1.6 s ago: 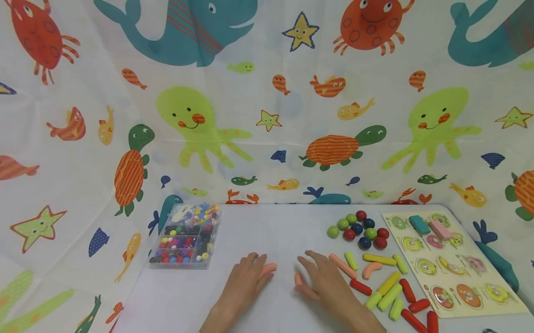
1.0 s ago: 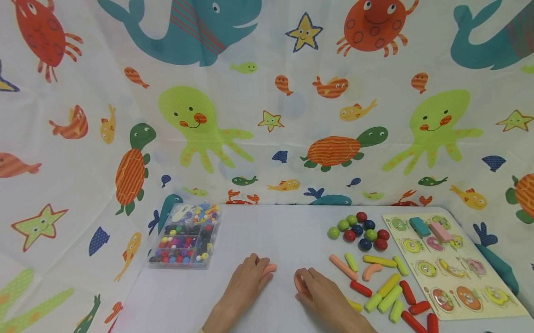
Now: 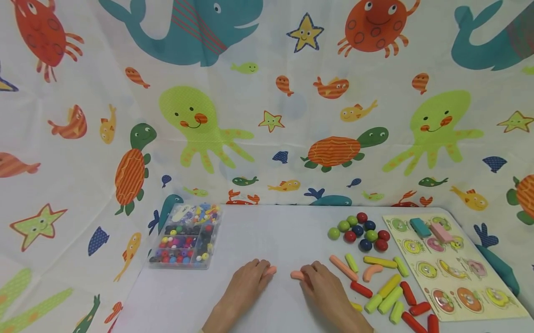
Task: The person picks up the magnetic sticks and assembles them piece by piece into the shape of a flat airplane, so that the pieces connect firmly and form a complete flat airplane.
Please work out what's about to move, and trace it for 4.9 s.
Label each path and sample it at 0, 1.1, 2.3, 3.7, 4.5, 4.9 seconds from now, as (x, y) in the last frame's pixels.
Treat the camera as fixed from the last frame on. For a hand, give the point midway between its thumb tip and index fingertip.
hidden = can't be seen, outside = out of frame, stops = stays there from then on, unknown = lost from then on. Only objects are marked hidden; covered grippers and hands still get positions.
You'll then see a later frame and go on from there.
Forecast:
curved pink magnetic stick: (268, 273) (269, 283) (269, 284) (265, 297) (258, 293) (258, 293)
curved pink magnetic stick: (300, 276) (286, 270) (292, 265) (273, 271) (264, 266) (265, 265)
left hand: (267, 273) (269, 277) (270, 278) (267, 275) (256, 276) (256, 275)
right hand: (294, 281) (281, 274) (281, 267) (274, 270) (343, 255) (346, 264)

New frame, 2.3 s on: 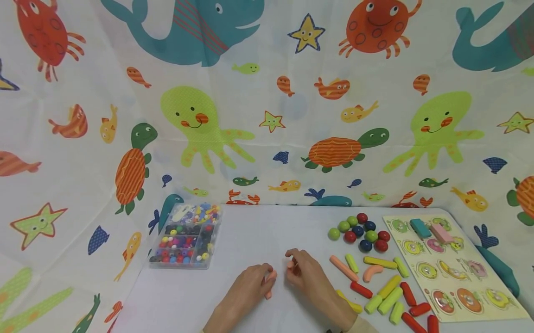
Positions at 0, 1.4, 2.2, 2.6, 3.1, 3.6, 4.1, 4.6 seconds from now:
curved pink magnetic stick: (269, 284) (265, 297) (258, 293) stops
curved pink magnetic stick: (292, 265) (273, 271) (264, 266) stops
short lime-green magnetic stick: (352, 263) (352, 263) (350, 260) (350, 258) (325, 252) (288, 264) (282, 263) (282, 263)
left hand: (270, 278) (267, 275) (256, 276) (256, 275) (257, 273) stops
right hand: (282, 267) (274, 270) (343, 255) (346, 264) (321, 256) (284, 267) (277, 268) (278, 267)

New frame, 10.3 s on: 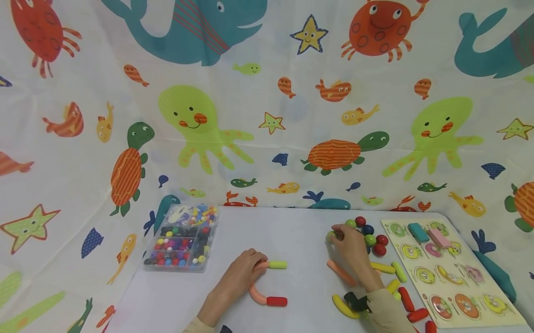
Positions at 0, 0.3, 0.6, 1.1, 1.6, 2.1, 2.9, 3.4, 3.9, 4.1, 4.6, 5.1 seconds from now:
green magnetic ball: (331, 237) (330, 237) (330, 237) (314, 243) (294, 260) (289, 263) stops
red magnetic ball: (379, 250) (379, 250) (379, 250) (379, 250) (379, 250) (379, 250) (379, 250) (379, 250) (379, 249) (380, 249) (365, 244) (310, 270)
left hand: (262, 268) (262, 268) (260, 268) (261, 267) (262, 267) (262, 266) (260, 270) (270, 285) (270, 305) (269, 307) (268, 303) (267, 301)
right hand: (328, 233) (327, 236) (326, 237) (310, 243) (288, 261) (283, 265) (327, 244) (378, 245) (376, 251) (377, 249) (360, 244) (305, 273)

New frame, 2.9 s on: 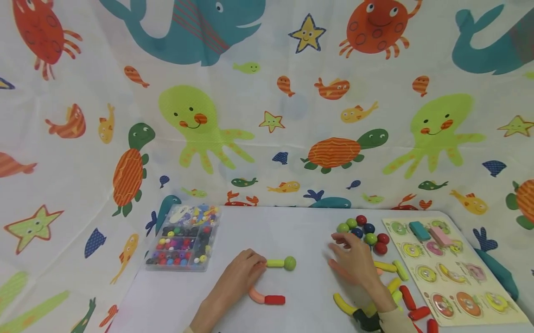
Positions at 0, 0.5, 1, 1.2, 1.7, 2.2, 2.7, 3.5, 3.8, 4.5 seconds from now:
red magnetic ball: (380, 248) (380, 248) (380, 247) (381, 247) (366, 242) (311, 269) (291, 293) (289, 297) stops
left hand: (262, 269) (271, 284) (272, 303) (271, 306) (269, 302) (269, 300) (269, 299) (262, 268) (260, 265) (258, 266)
right hand: (328, 243) (379, 244) (378, 250) (378, 248) (361, 243) (306, 272) (283, 298) (282, 302) (296, 287) (367, 276)

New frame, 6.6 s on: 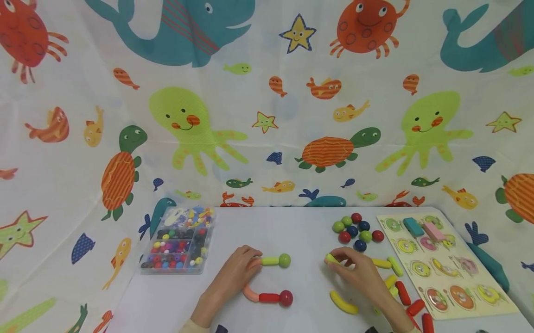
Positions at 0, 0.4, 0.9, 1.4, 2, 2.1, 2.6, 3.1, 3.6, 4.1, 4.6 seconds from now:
short lime-green magnetic stick: (333, 261) (305, 243) (287, 240) (283, 246) (280, 250) stops
left hand: (257, 263) (260, 264) (260, 265) (260, 264) (255, 267) (256, 267) (255, 268) (252, 269) (260, 269) (271, 260) (276, 259)
right hand: (325, 261) (299, 244) (282, 241) (280, 245) (278, 250) (281, 255) (276, 293) (296, 272) (350, 242) (357, 247) (347, 242)

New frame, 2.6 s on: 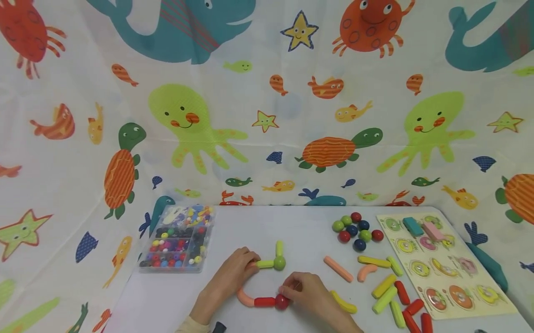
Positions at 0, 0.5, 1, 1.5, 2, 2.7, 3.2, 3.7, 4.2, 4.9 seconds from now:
dark blue magnetic ball: (360, 245) (360, 245) (360, 245) (361, 247) (356, 240) (289, 233) (277, 236) stops
left hand: (255, 267) (252, 269) (259, 268) (271, 260) (276, 258) (276, 260) stops
right hand: (276, 292) (296, 272) (350, 241) (356, 247) (347, 242) (284, 233) (272, 235) (276, 235) (314, 239) (334, 289)

